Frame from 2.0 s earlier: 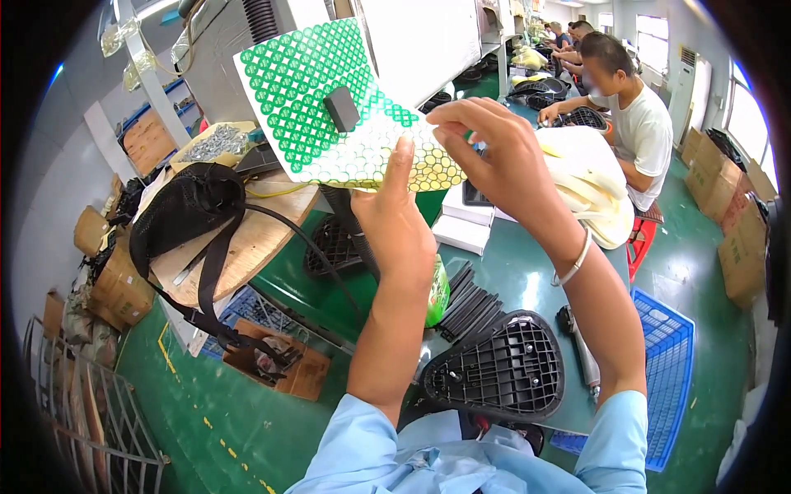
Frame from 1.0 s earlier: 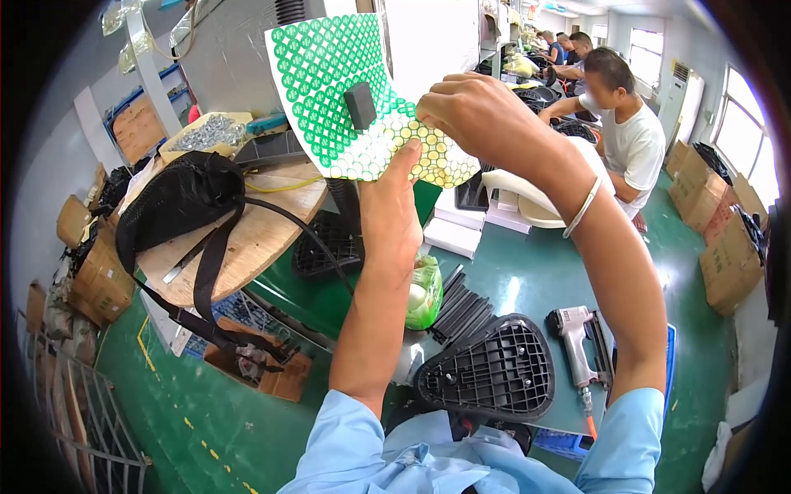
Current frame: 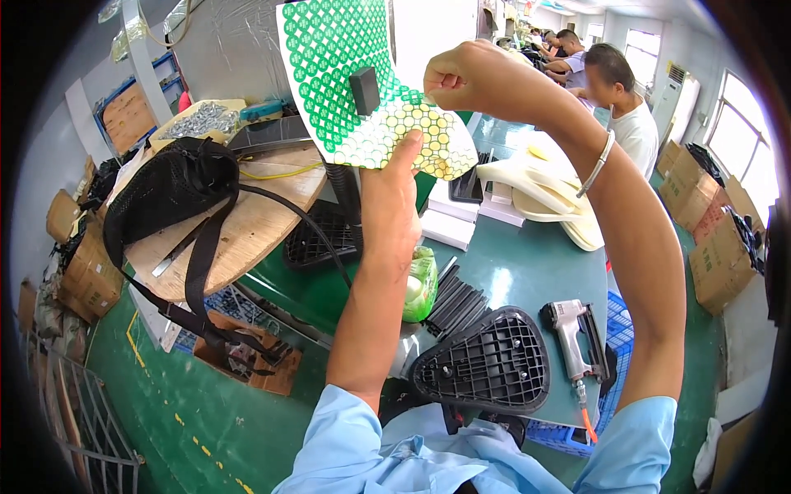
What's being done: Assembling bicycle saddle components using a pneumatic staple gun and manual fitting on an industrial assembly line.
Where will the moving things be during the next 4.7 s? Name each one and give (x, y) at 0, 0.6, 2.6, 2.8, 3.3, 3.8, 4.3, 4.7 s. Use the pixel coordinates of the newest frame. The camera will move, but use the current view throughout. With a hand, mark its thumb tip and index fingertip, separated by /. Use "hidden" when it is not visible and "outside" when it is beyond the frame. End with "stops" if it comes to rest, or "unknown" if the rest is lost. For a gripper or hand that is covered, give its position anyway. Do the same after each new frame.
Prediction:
sheet of round green stickers: (370, 98) (350, 118) stops
small round green sticker: (426, 98) (487, 350) (500, 343) (496, 345) stops
left hand: (420, 132)/(400, 113) (403, 233)/(412, 218) (386, 348)/(397, 345) stops
right hand: (438, 96)/(445, 91) (498, 354)/(499, 348) (509, 349)/(506, 341) (503, 348)/(504, 343) (500, 345)/(502, 343) (499, 342)/(508, 339) (505, 344)/(501, 339) (518, 354)/(492, 345)

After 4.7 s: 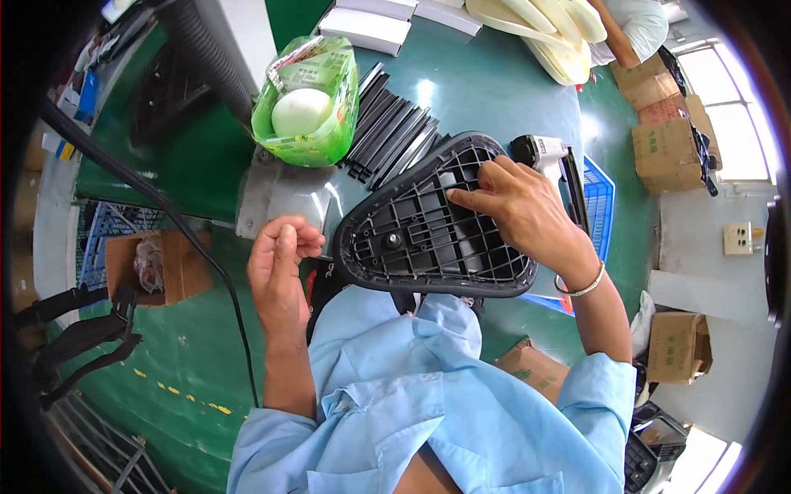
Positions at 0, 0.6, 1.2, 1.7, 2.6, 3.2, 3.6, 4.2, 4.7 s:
black bicycle saddle: (440, 222) (451, 223) (443, 232) (202, 283) (167, 138) (174, 118) stops
small round green sticker: (453, 195) (453, 195) (401, 214) hidden hidden hidden hidden hidden hidden
left hand: (284, 230)/(300, 220) (395, 189)/(389, 178) (349, 214)/(347, 191) (163, 307)/(174, 291) (136, 142)/(141, 155) (125, 137)/(132, 136) (253, 251)/(253, 241) (485, 98)/(482, 92) (440, 159)/(411, 80)
right hand: (496, 209)/(457, 194) (559, 227)/(547, 216) (563, 229)/(553, 218) (545, 206)/(531, 197) (509, 183)/(495, 178) (471, 129)/(459, 126) (463, 133)/(452, 129) (477, 130)/(462, 127) (480, 133)/(465, 131)

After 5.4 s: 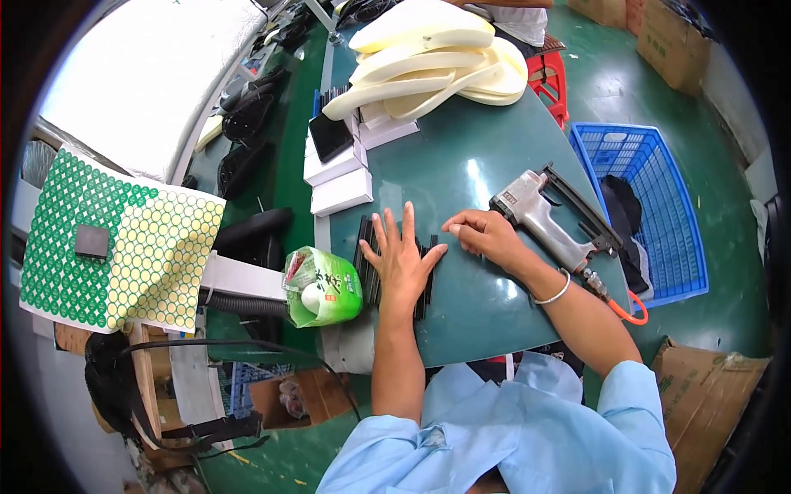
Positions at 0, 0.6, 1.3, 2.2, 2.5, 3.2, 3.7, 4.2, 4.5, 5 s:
black plastic strip: hidden hidden hidden hidden hidden hidden hidden hidden (419, 240) (455, 220)
left hand: (446, 250)/(407, 206) (454, 229)/(447, 234) (437, 225)/(437, 233) (441, 225)/(444, 231) (425, 231)/(431, 238) (411, 224)/(420, 232) (399, 222)/(409, 227) (379, 219)/(391, 224) (366, 232)/(374, 224) (410, 220)/(419, 222)
right hand: (454, 227)/(447, 232) (455, 226)/(451, 235) (444, 273)/(448, 270) (450, 275)/(451, 271) (435, 277)/(435, 270) (439, 277)/(437, 268) (434, 277)/(431, 262) (437, 270)/(439, 262) (433, 249)/(432, 233) (463, 217)/(458, 216)

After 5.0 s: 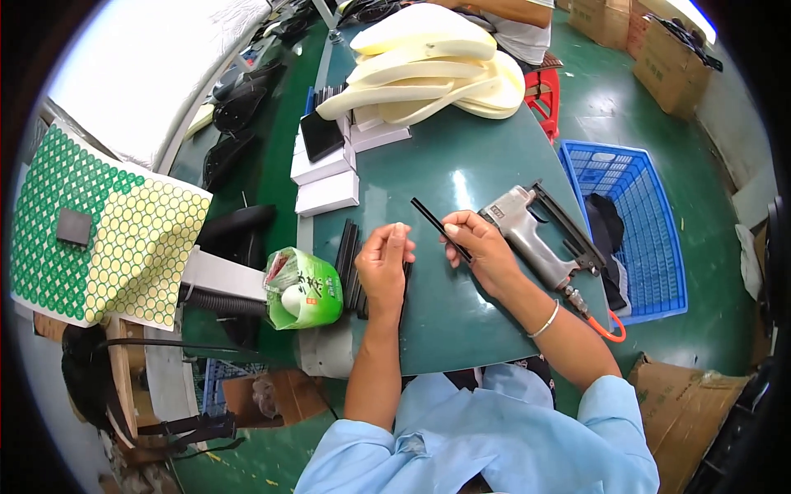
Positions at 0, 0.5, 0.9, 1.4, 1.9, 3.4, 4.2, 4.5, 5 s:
black plastic strip: (441, 230) (429, 235) (429, 240) (430, 240) (428, 241) (433, 247) (437, 241) (441, 238) (444, 245)
left hand: (397, 227)/(405, 229) (421, 233)/(418, 226) (417, 233)/(424, 225) (418, 237)/(418, 220) (427, 243)/(423, 224) (424, 251)/(421, 236) (441, 258)/(428, 234) (352, 239)/(386, 272) (352, 238)/(388, 279)
right hand: (450, 227)/(445, 226) (443, 239)/(438, 236) (440, 246)/(430, 243) (439, 250)/(433, 242) (436, 255)/(435, 249) (434, 260)/(436, 240) (438, 256)/(439, 238) (438, 255)/(441, 237) (437, 257)/(442, 245)

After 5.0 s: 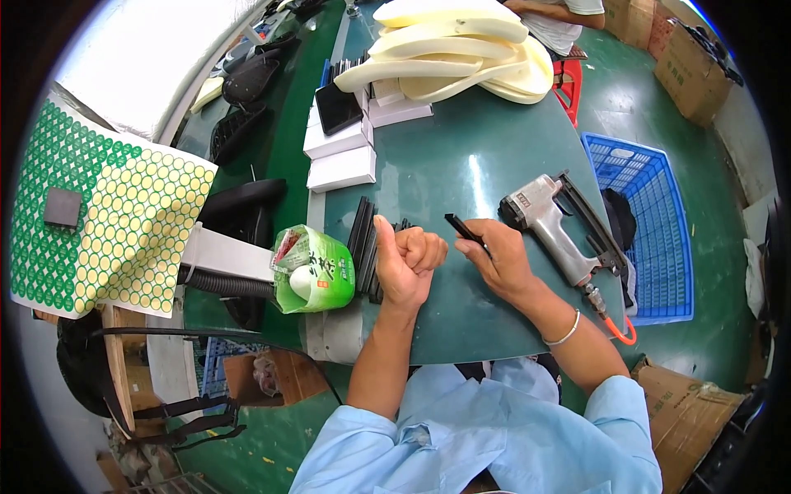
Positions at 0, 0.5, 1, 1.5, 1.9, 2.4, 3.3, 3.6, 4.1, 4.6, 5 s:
black plastic strip: (466, 231) (452, 243) (449, 245) (450, 242) (447, 244) (443, 255) (447, 249) (444, 251) (447, 248) (455, 240) (451, 246)
right hand: (458, 244)/(464, 231) (452, 252)/(462, 247) (450, 255)/(463, 249) (455, 250)/(463, 243) (448, 257)/(463, 244) (447, 269)/(460, 251) (446, 268)/(461, 250) (446, 269)/(462, 250) (448, 264)/(463, 246) (454, 256)/(468, 239) (454, 258)/(466, 241)

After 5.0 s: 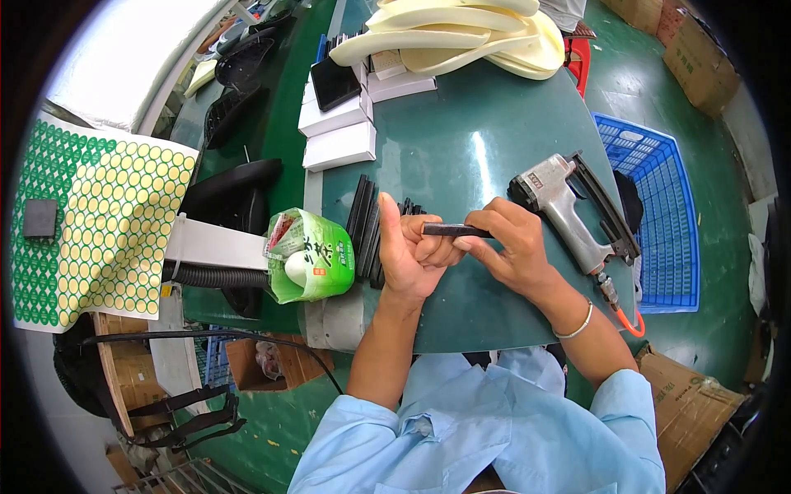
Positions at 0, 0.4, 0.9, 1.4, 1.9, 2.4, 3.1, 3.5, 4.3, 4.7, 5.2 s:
black plastic strip: (457, 230) (458, 226) (458, 229) (468, 222) (463, 222) (465, 219) (466, 215) stops
right hand: (460, 243)/(474, 224) (460, 238)/(474, 221) (461, 243)/(473, 224) (465, 235)/(476, 218) (470, 228)/(474, 223) stops

